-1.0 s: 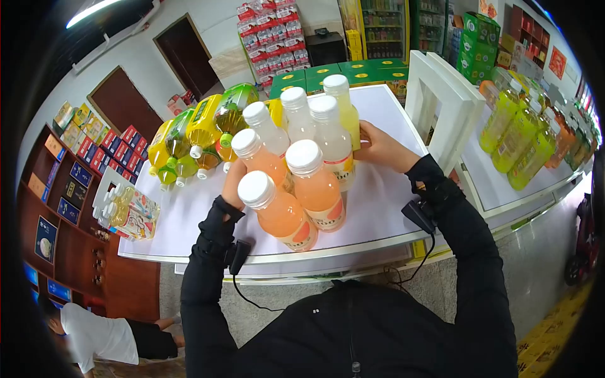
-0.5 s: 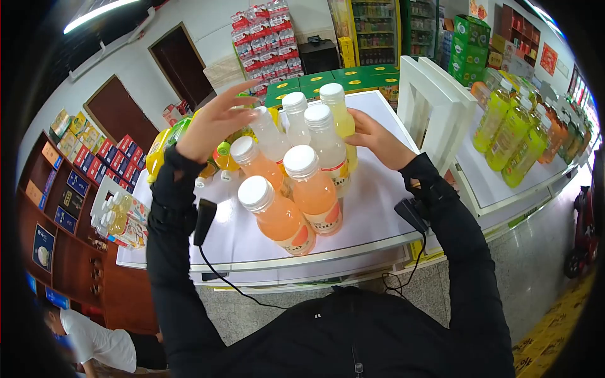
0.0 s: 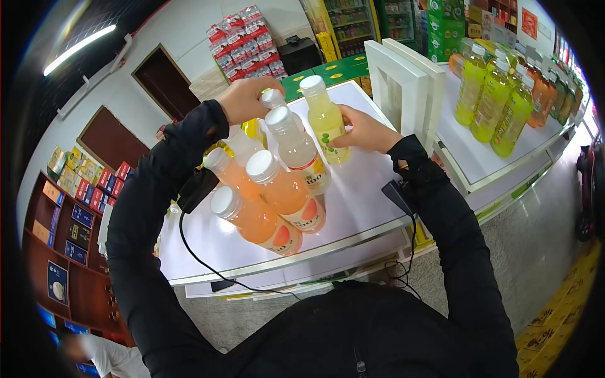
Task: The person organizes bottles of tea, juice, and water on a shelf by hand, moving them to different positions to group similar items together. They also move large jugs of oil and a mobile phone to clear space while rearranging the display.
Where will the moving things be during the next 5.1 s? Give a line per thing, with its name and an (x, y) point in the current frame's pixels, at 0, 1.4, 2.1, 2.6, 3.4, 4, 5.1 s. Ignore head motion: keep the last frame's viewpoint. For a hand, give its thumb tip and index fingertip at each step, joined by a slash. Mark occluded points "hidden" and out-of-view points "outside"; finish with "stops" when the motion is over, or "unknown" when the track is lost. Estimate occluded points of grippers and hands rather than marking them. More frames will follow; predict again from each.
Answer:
pale yellow juice bottle: (327, 123) (340, 112) (330, 113) (306, 105) (306, 105) (306, 105) hidden
cloudy white drink bottle: (246, 149) (261, 117) (264, 136) (262, 130) (262, 130) (262, 130) hidden
cloudy white drink bottle: (301, 153) (301, 153) (301, 153) (299, 152) (326, 133) (325, 134) hidden
peach-orange juice bottle: (236, 177) (236, 177) (236, 177) (236, 177) (285, 145) (296, 142) (296, 142)
left hand: (274, 115)/(282, 96) (261, 114)/(266, 99) (278, 104)/(288, 81) (236, 120)/(244, 96) (274, 141)/(275, 127) (240, 119)/(249, 85) (270, 195)/(230, 177)
right hand: (333, 146)/(323, 113) (337, 146)/(337, 112) (330, 147)/(329, 112) (313, 161)/(309, 124) (324, 159)/(337, 124) (327, 150)/(339, 120) (351, 175)/(361, 144)

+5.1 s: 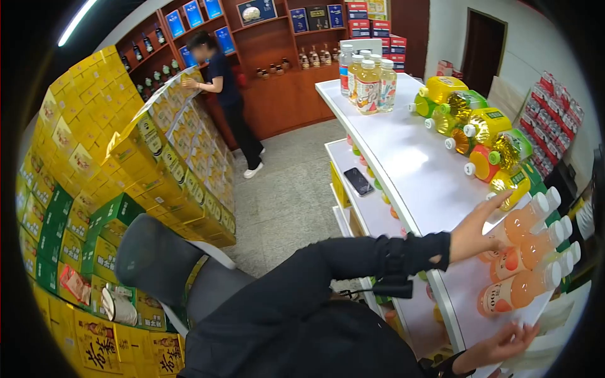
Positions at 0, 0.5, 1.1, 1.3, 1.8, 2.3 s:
left hand: (502, 252)/(509, 204) outside (175, 237)/(152, 239) (197, 198)/(205, 171) (174, 156)/(182, 148) (208, 134)/(226, 128)
right hand: (514, 318)/(533, 318) (487, 333)/(503, 326) (367, 265)/(388, 249) (319, 229)/(336, 211) (281, 182)/(272, 176) (274, 176)/(273, 173)

